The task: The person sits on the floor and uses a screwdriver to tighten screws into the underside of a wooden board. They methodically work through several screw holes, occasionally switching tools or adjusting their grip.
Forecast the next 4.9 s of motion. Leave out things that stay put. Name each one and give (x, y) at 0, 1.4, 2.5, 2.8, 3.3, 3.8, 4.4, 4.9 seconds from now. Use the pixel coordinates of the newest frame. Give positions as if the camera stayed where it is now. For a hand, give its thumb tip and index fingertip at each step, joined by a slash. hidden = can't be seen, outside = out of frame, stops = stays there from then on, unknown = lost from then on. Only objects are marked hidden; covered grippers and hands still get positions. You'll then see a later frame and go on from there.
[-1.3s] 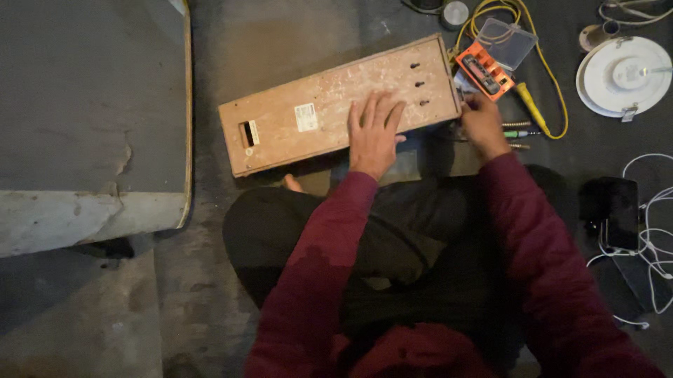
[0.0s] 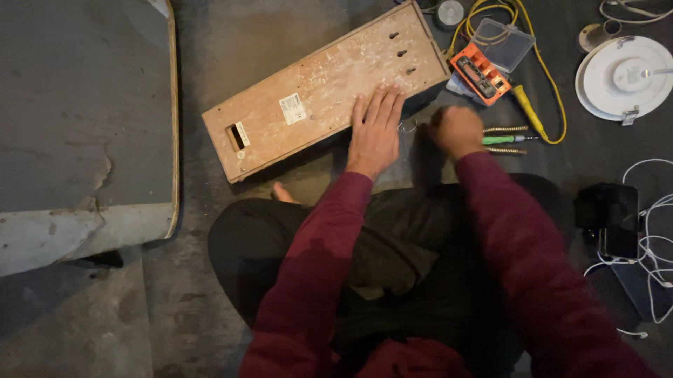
right hand: (435, 125)/(440, 122) (420, 88)/(426, 83) (419, 90)/(424, 83) (419, 90)/(427, 87) (415, 94)/(426, 85) (421, 97)/(425, 89) (421, 96)/(431, 90) (423, 93)/(432, 88)

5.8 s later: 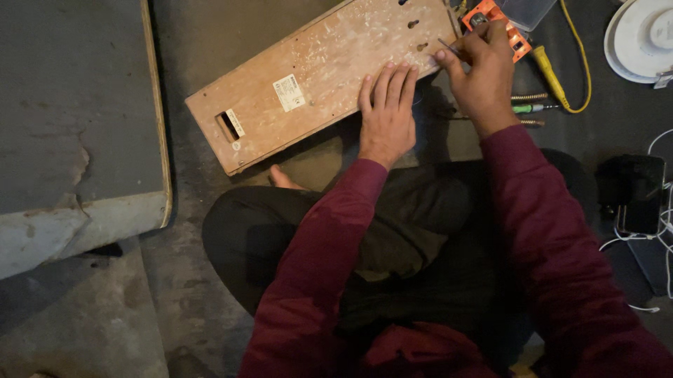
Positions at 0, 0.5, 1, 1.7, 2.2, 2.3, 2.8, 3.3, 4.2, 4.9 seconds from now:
orange-handled screwdriver: (455, 51) (468, 50) (462, 52) (444, 60) (452, 61) (452, 59) (453, 60) (479, 48) (461, 63) (463, 62)
right hand: (442, 57)/(457, 54) (448, 55)/(464, 56) (439, 59)/(452, 55) (435, 63)/(446, 56) (440, 66)/(443, 58) (440, 65)/(445, 57) (440, 68)/(445, 52) (478, 56)/(489, 39) (476, 73)/(471, 67) (481, 71)/(477, 67)

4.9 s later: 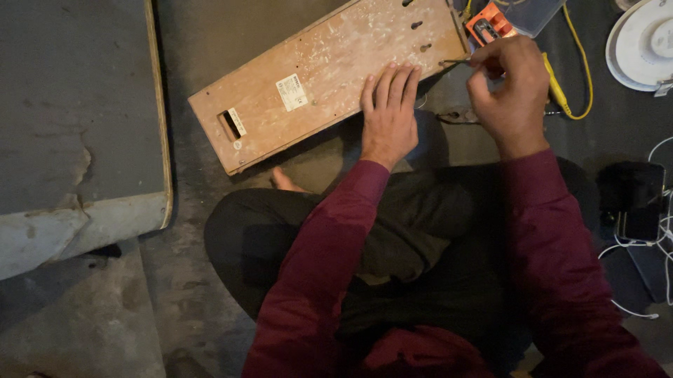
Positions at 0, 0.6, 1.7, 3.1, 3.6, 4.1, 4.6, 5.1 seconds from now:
right hand: (486, 70)/(482, 66) (482, 70)/(473, 54) (495, 66)/(488, 56) (491, 64)/(487, 56) (485, 68)/(478, 52) (485, 67)/(480, 55) (482, 62)/(479, 50) (478, 49)/(478, 26)

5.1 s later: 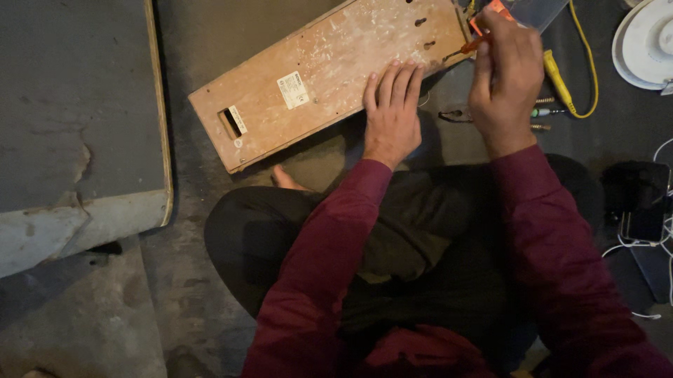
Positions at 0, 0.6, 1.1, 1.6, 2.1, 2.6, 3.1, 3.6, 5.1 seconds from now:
right hand: (486, 43)/(488, 19) (483, 40)/(499, 38) (493, 29)/(505, 26) (483, 37)/(499, 30) (482, 29)/(498, 28) (488, 28)/(499, 24) (474, 30)/(495, 26) (471, 35)/(485, 29) (484, 29)/(480, 17)

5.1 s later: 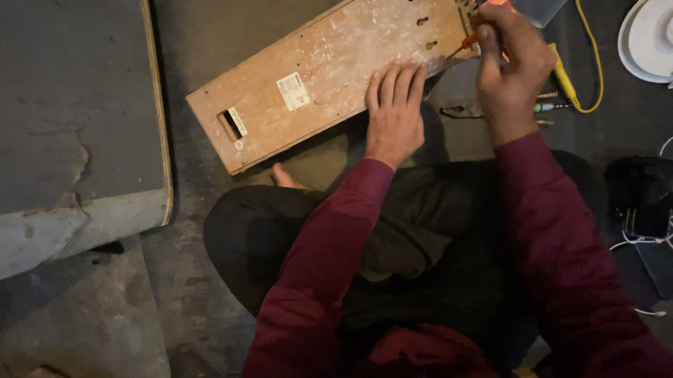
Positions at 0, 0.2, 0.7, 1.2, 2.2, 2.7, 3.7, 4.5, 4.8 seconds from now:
right hand: (488, 23)/(483, 11) (468, 27)/(483, 19) (457, 27)/(477, 15) (484, 19)/(482, 8) (481, 42)/(487, 25) (484, 37)/(492, 21) (476, 26)/(491, 10) (485, 39)/(497, 7) (484, 27)/(493, 23)

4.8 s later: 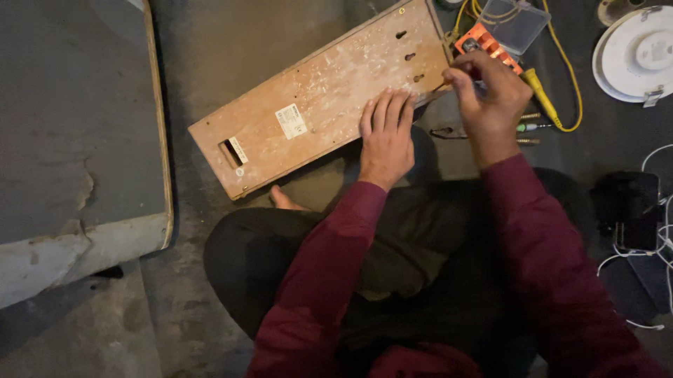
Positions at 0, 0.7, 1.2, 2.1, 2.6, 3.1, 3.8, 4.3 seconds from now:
right hand: (455, 66)/(461, 62) (449, 68)/(463, 60) (456, 65)/(462, 61) (451, 71)/(461, 56) (447, 68)/(463, 53) (465, 65)/(464, 61) (443, 73)/(451, 61) (462, 71)/(467, 47)

